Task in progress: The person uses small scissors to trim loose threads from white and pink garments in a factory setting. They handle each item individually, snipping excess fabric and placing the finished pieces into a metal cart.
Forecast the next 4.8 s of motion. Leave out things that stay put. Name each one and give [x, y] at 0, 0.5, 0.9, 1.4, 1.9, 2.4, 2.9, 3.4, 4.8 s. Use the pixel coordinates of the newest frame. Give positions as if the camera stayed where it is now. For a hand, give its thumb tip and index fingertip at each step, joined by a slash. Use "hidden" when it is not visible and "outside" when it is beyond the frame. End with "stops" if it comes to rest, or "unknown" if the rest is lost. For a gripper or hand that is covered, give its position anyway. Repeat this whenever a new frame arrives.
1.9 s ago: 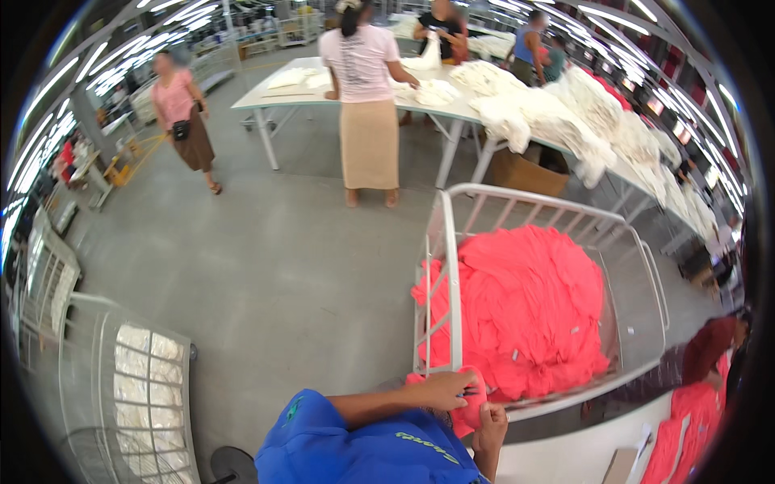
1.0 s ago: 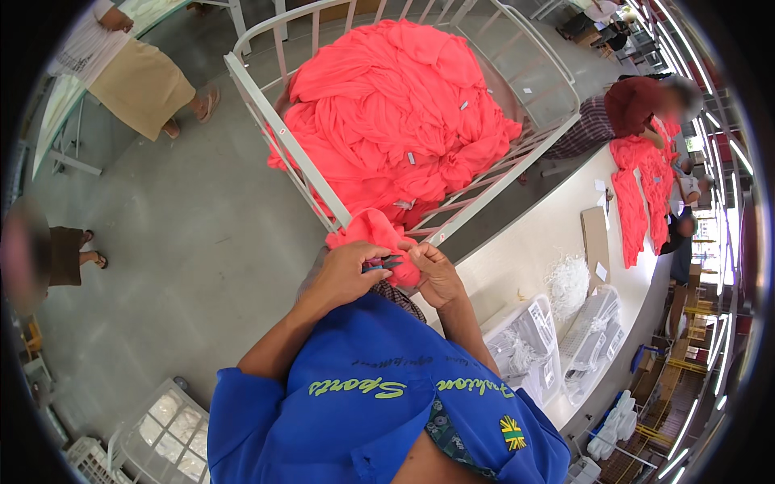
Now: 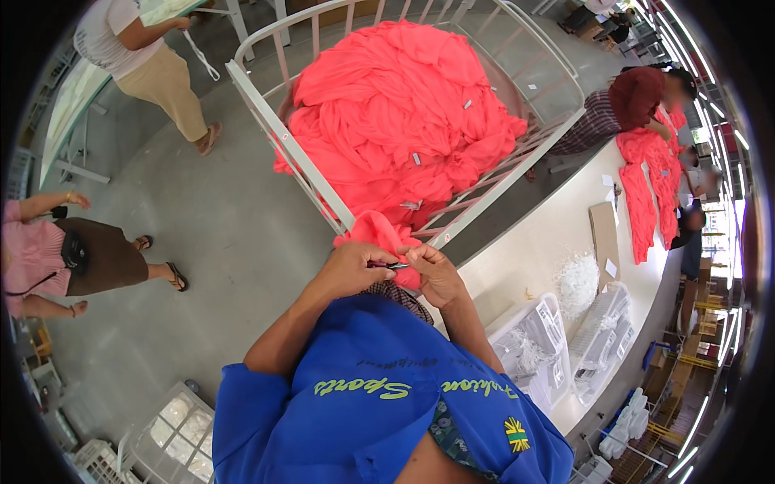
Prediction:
pink garment with elastic waistband: [380, 240] [385, 250] [365, 246] [394, 251] [427, 265] [418, 213] [458, 191] [459, 184] [420, 160]
small thread scissors: [389, 265] [381, 250] hidden hidden hidden [403, 157] [452, 134] [458, 121] [451, 51]
left hand: [391, 278]/[392, 263] [390, 261]/[388, 249] [403, 246]/[409, 243] [407, 253]/[407, 254] [447, 229]/[447, 235] [423, 160]/[422, 172] [475, 155]/[473, 152] [478, 154]/[476, 143] [470, 86]/[467, 76]
right hand: [411, 254]/[411, 257] [416, 250]/[416, 254] [405, 273]/[411, 272] [408, 290]/[412, 289] [424, 271]/[431, 267] [440, 221]/[447, 213] [495, 207]/[495, 208] [507, 206]/[496, 190] [413, 207]/[439, 204]

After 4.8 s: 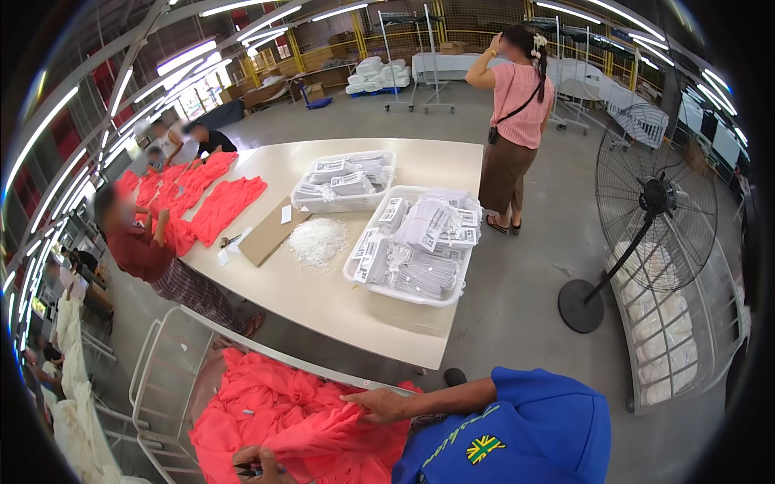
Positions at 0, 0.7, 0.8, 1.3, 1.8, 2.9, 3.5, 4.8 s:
pink garment with elastic waistband: [333, 442] [343, 441] [344, 442] [338, 431] [333, 441] [372, 422] [373, 422] [343, 400]
small thread scissors: [248, 469] [258, 479] [260, 482] outside hidden [337, 449] [331, 445] [359, 443]
left hand: [263, 446]/[256, 451] [272, 456]/[264, 462] [273, 457]/[265, 463] [259, 458]/[252, 466] [238, 481]/outside [353, 431]/[335, 428] [344, 423]/[328, 425] [360, 424]/[362, 430]
right hand: [364, 419]/[348, 404] [355, 400]/[347, 394] [354, 404]/[346, 400] [373, 415]/[355, 411] [380, 420]/[372, 417] [372, 427]/[363, 430] [380, 424]/[365, 419] [314, 382]/[311, 393]

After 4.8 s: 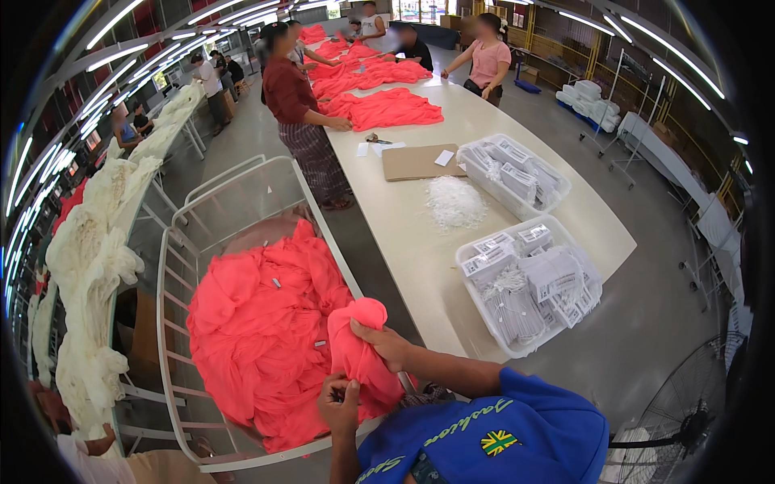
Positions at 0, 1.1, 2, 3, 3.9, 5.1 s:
pink garment with elastic waistband: [361, 353] [362, 372] [351, 366] [317, 361] [337, 369] [389, 343]
small thread scissors: [337, 394] [314, 375] [315, 377] [240, 386] [253, 383] [393, 393]
left hand: [353, 381]/[349, 387] [325, 359]/[318, 362] [336, 367]/[330, 365] [251, 365]/[243, 370] [262, 365]/[258, 366] [409, 390]/[403, 381]
right hand: [353, 321]/[342, 326] [366, 348]/[362, 339] [344, 362]/[339, 342] [370, 333]/[367, 332] [405, 299]/[372, 312] [427, 296]/[399, 302]

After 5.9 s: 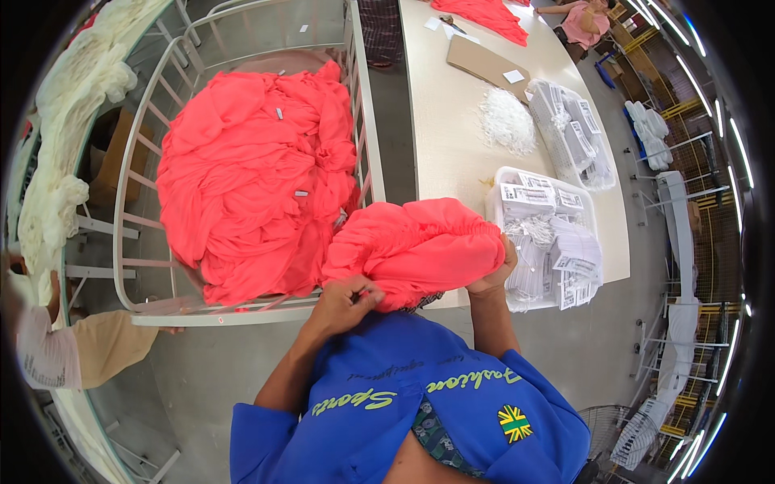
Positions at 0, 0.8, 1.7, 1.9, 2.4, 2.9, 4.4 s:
pink garment with elastic waistband: [414, 250] [418, 250] [373, 239] [368, 242] [292, 247] [295, 259] [321, 249]
small thread scissors: [356, 296] [365, 264] [357, 274] [345, 279] [179, 257] [176, 253] [202, 256]
left hand: [379, 298]/[377, 293] [395, 266]/[392, 264] [386, 273]/[382, 273] [378, 275]/[371, 273] [217, 231]/[202, 235] [199, 228]/[191, 232] [216, 233]/[209, 231]
right hand: [507, 238]/[484, 227] [473, 234]/[459, 230] [366, 270]/[367, 269] [348, 271]/[348, 270] [334, 266]/[340, 255] [383, 269]/[377, 262] [423, 207]/[424, 202]

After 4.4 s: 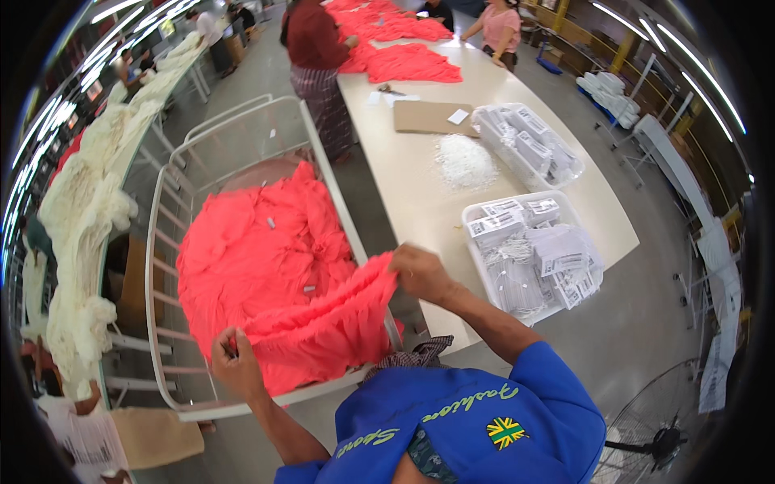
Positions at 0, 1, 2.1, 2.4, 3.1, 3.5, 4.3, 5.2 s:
pink garment with elastic waistband: [325, 327] [384, 300] [378, 305] [379, 305] [369, 310] [372, 309] [350, 330] [323, 323]
small thread scissors: [231, 348] [275, 344] [259, 346] [258, 345] [253, 345] [253, 345] [260, 340] [238, 319]
left hand: [239, 329]/[233, 329] [287, 338]/[277, 336] [262, 329]/[266, 327] [261, 329]/[266, 328] [258, 330]/[262, 328] [260, 329]/[263, 328] [279, 329]/[271, 326] [253, 305]/[252, 307]
right hand: [401, 270]/[400, 266] [427, 246]/[406, 224] [444, 245]/[420, 230] [440, 246]/[418, 232] [434, 253]/[415, 240] [435, 256]/[415, 242] [414, 286]/[405, 273] [383, 284]/[386, 282]

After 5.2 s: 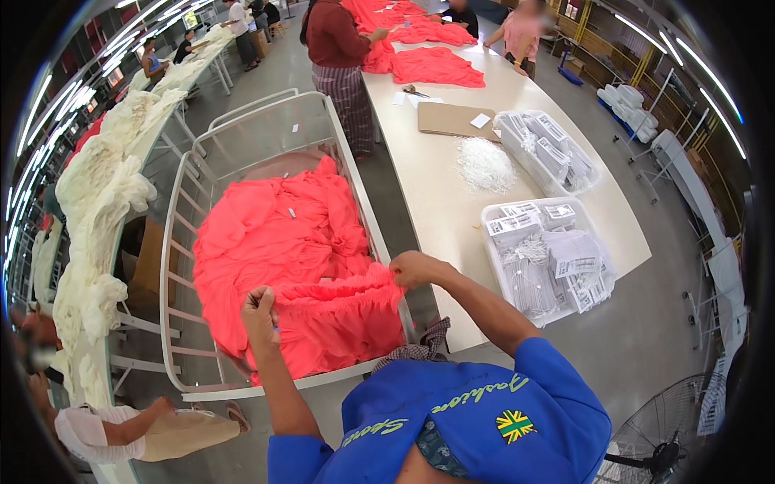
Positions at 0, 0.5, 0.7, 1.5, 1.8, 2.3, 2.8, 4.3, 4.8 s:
pink garment with elastic waistband: [337, 317] [327, 318] [289, 265] [303, 276] [303, 276] [303, 276] [303, 276] hidden hidden
small thread scissors: [254, 304] [249, 287] [173, 259] [319, 323] [343, 309] [429, 315] [436, 306] [437, 300] [440, 299]
left hand: [270, 291]/[269, 293] [257, 278]/[256, 279] [185, 241]/[186, 244] [323, 314]/[328, 310] [350, 300]/[355, 296] [439, 317]/[438, 314] [442, 303]/[439, 297] stops
right hand: [399, 278]/[403, 277] [370, 263]/[378, 262] [332, 190]/[341, 193] [400, 329]/[396, 325] [438, 335]/[434, 330] [484, 354]/[482, 350] [557, 319]/[551, 317] [537, 299]/[540, 301] [529, 311]/[534, 305]

